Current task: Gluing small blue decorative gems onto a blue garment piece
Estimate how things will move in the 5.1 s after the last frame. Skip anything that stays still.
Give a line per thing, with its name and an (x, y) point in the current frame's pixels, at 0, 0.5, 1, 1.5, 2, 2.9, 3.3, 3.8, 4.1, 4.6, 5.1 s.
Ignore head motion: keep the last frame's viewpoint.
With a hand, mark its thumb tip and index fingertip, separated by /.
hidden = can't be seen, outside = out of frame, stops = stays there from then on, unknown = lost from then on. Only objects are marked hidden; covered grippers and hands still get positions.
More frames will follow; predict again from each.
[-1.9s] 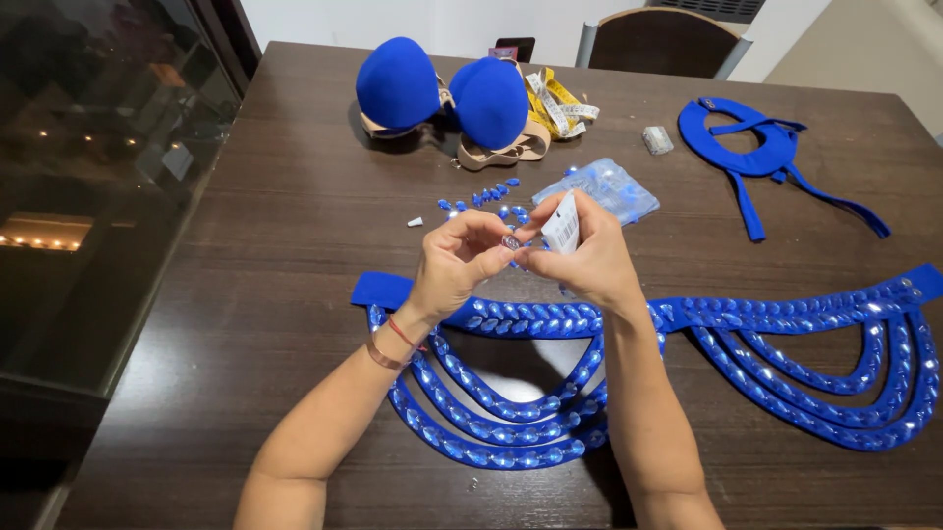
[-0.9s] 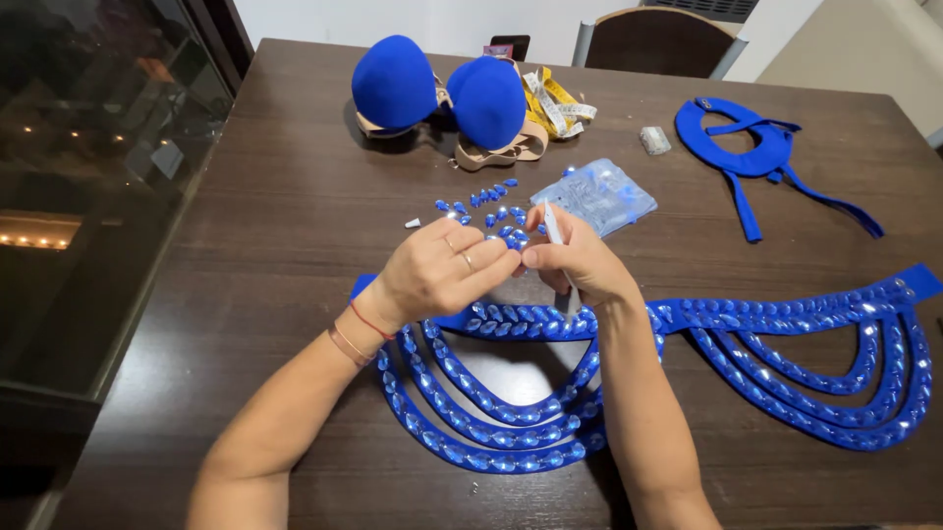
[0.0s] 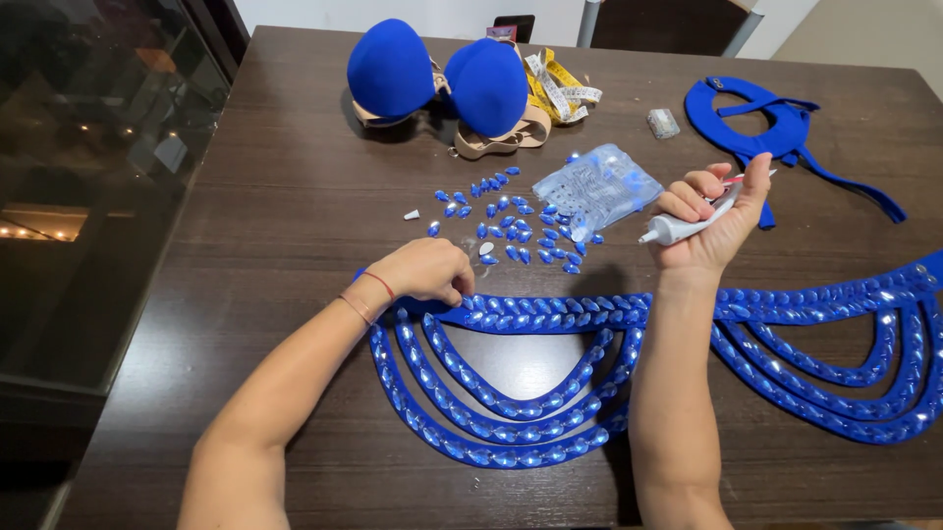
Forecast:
white glue tube: (700, 215) (706, 216) (706, 216) (706, 215) (709, 216) (714, 217) (735, 219) (740, 220) (734, 222) (684, 219) (688, 221)
clear plastic bag of blue gems: (597, 190) (597, 190) (597, 190) (597, 190) (597, 190) (597, 190) (597, 190) (610, 186) (613, 184) (611, 183) (621, 183)
left hand: (462, 304)/(468, 295) (453, 301)/(466, 295) (462, 298)/(470, 289) (460, 293)/(468, 298) (455, 289)/(467, 287) (468, 313)/(463, 312) (549, 229)/(545, 221) (562, 213)/(563, 222) (575, 212)/(571, 217) (566, 228)/(565, 220) (592, 249)/(583, 226)
right hand: (765, 165)/(725, 162) (775, 163)/(732, 173) (777, 162)/(733, 175) (777, 162)/(733, 175) (780, 162)/(735, 175) (786, 167)/(740, 177) (813, 167)/(767, 178) (819, 170)/(771, 180) (811, 172)/(768, 170) (744, 164)/(709, 166) (751, 166)/(715, 166)

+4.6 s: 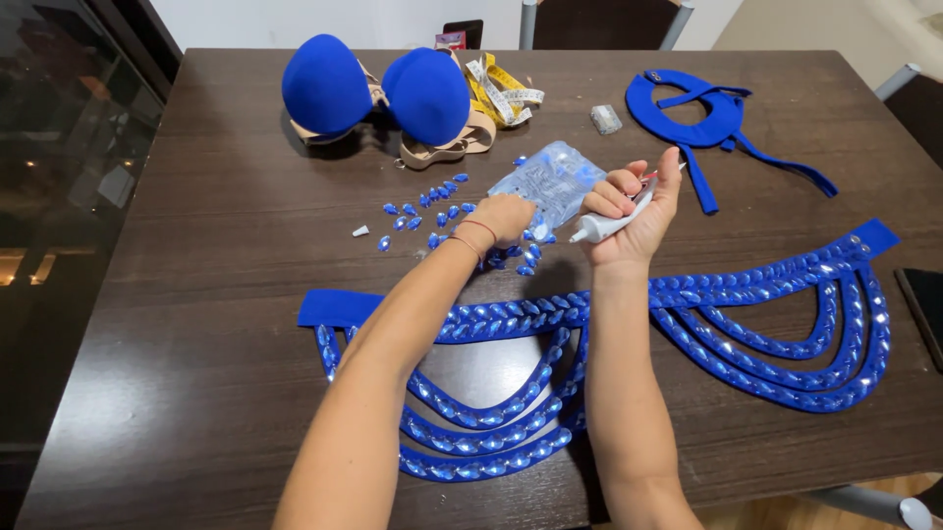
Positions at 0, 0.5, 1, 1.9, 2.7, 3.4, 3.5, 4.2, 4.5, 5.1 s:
white glue tube: (623, 212) (627, 214) (623, 214) (625, 212) (582, 238) (570, 254) (570, 254) (569, 254) (593, 244) (484, 230)
small blue gem: hidden hidden hidden hidden (478, 270) (486, 276) (488, 277) (485, 278) (468, 265) (438, 242)
left hand: (522, 229)/(521, 221) (549, 248)/(539, 226) (530, 248)/(521, 223) (498, 248)/(502, 245) (470, 268)/(453, 258) (480, 278)/(458, 268) (482, 280)/(460, 270) (477, 277)/(455, 269) (460, 263)/(444, 257) (432, 242)/(419, 237)
right hand: (674, 155)/(640, 159) (680, 156)/(645, 159) (675, 155)/(640, 159) (676, 153)/(641, 157) (661, 198)/(594, 225) (656, 215)/(583, 248) (654, 215)/(583, 248) (654, 211)/(583, 247) (697, 213)/(605, 231) (439, 262)/(453, 223)

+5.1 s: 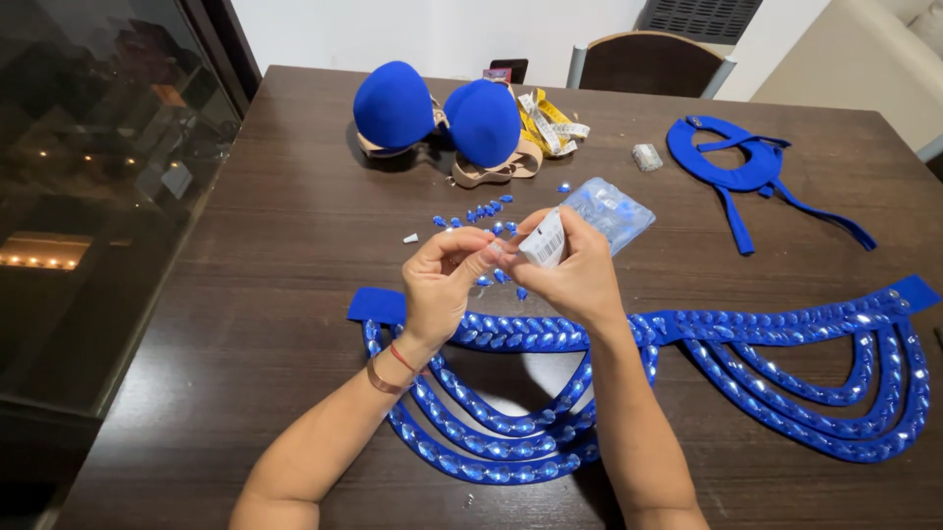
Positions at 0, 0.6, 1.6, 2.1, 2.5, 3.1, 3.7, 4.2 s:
white glue tube: (544, 243) (548, 261) (644, 238) (647, 239) (648, 239) (649, 240) (654, 240) (659, 237)
small blue gem: (500, 250) (509, 263) (453, 333) (455, 334) (453, 329) hidden hidden hidden
left hand: (493, 250)/(481, 245) (499, 268)/(507, 262) (456, 343)/(445, 331) (452, 344)/(442, 334) (452, 338)/(450, 321) (452, 332)/(455, 337) (461, 251)/(452, 259) (501, 246)/(500, 237)
right hand: (498, 268)/(516, 234) (506, 267)/(518, 238) (668, 181)/(645, 184) (669, 183)/(647, 182) (671, 184)/(651, 180) (672, 185)/(649, 180) (684, 183)/(655, 180) (695, 180)/(662, 179)

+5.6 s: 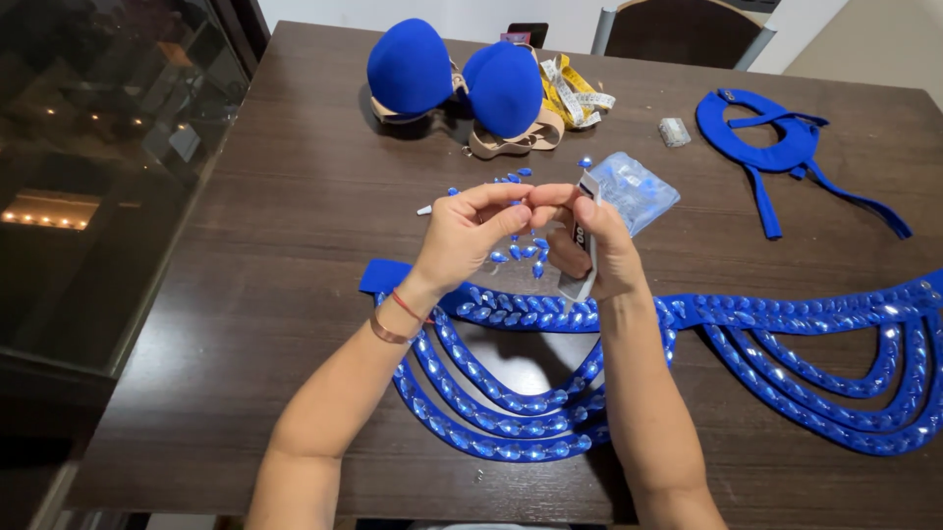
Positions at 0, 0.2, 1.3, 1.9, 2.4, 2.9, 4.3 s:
white glue tube: (584, 243) (581, 245) (646, 253) (653, 252) (653, 252) (718, 209) (657, 249)
small blue gem: (523, 203) (527, 214) (551, 265) (554, 264) (551, 260) (528, 240) (512, 229)
left hand: (526, 210)/(527, 187) (529, 227)/(527, 201) (559, 279)/(552, 256) (556, 279)/(548, 255) (551, 274)/(544, 252) (529, 251)/(520, 230) (519, 250)/(505, 228)
right hand: (582, 201)/(535, 192) (577, 200)/(533, 198) (743, 227)/(668, 245) (748, 226)/(675, 246) (744, 227)/(677, 248) (808, 167)/(743, 181) (522, 273)/(511, 223)

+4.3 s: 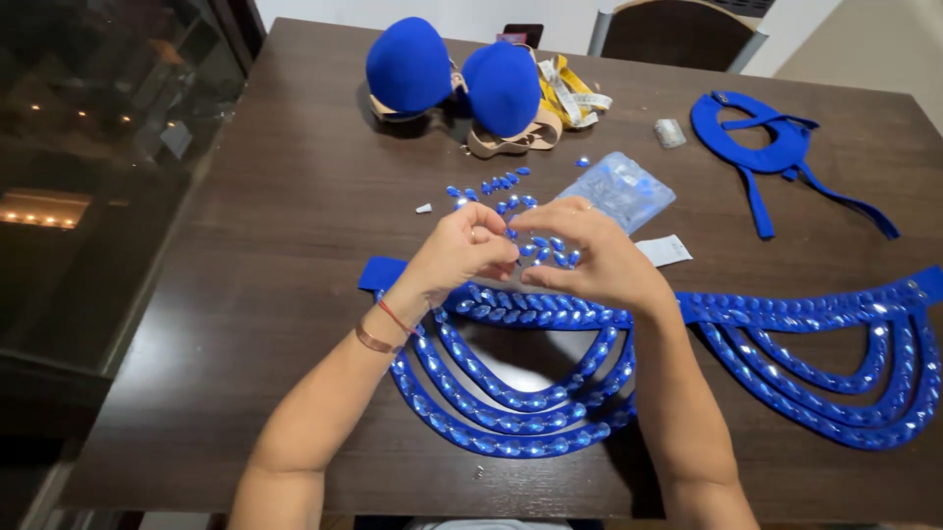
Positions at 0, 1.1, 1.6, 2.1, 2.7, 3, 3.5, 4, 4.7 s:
small blue gem: (511, 233) (499, 290) (460, 288) (463, 291) (460, 288) hidden hidden hidden hidden
left hand: (518, 253)/(503, 231) (494, 298)/(510, 287) (451, 288)/(457, 283) (453, 294)/(459, 289) (441, 283)/(446, 269) (449, 294)/(447, 287) (459, 293)/(456, 283) stops
right hand: (522, 276)/(511, 227) (505, 320)/(498, 296) (530, 324)/(527, 273) (516, 344)/(511, 305) (468, 338)/(467, 294) (462, 340)/(465, 291) (502, 292)/(491, 276) (487, 300)/(483, 288) (467, 314)/(468, 310)

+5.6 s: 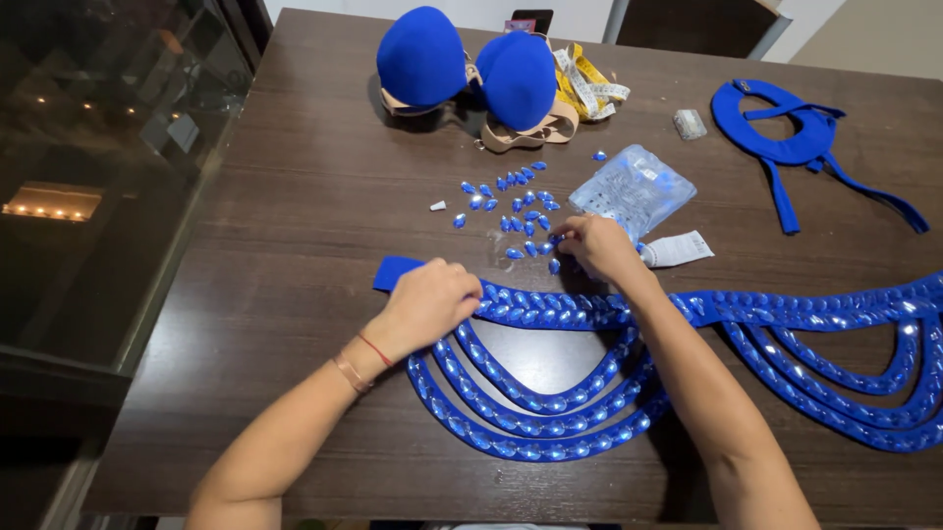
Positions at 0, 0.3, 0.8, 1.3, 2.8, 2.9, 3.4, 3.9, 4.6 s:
white glue tube: (675, 250) (675, 250) (675, 250) (675, 250) (664, 253) (670, 250) (844, 281) (912, 240) (658, 230)
small blue gem: (556, 238) (557, 241) (557, 239) (580, 245) (415, 233) (398, 225) (399, 227) (533, 228) (535, 253)
left hand: (475, 303)/(473, 298) (478, 311)/(474, 308) (480, 310)/(483, 303) (479, 309)/(478, 309) (416, 241)/(410, 225) (399, 233)/(391, 214) (398, 237)/(394, 220) (535, 237)/(530, 218) (553, 255)/(550, 242)
right hand: (559, 246)/(554, 234) (561, 254)/(559, 232) (562, 258)/(566, 231) (573, 260)/(577, 235) (676, 263)/(654, 237) (676, 269)/(665, 233) (849, 270)/(892, 257) (883, 245)/(874, 215) (744, 185)/(692, 213)

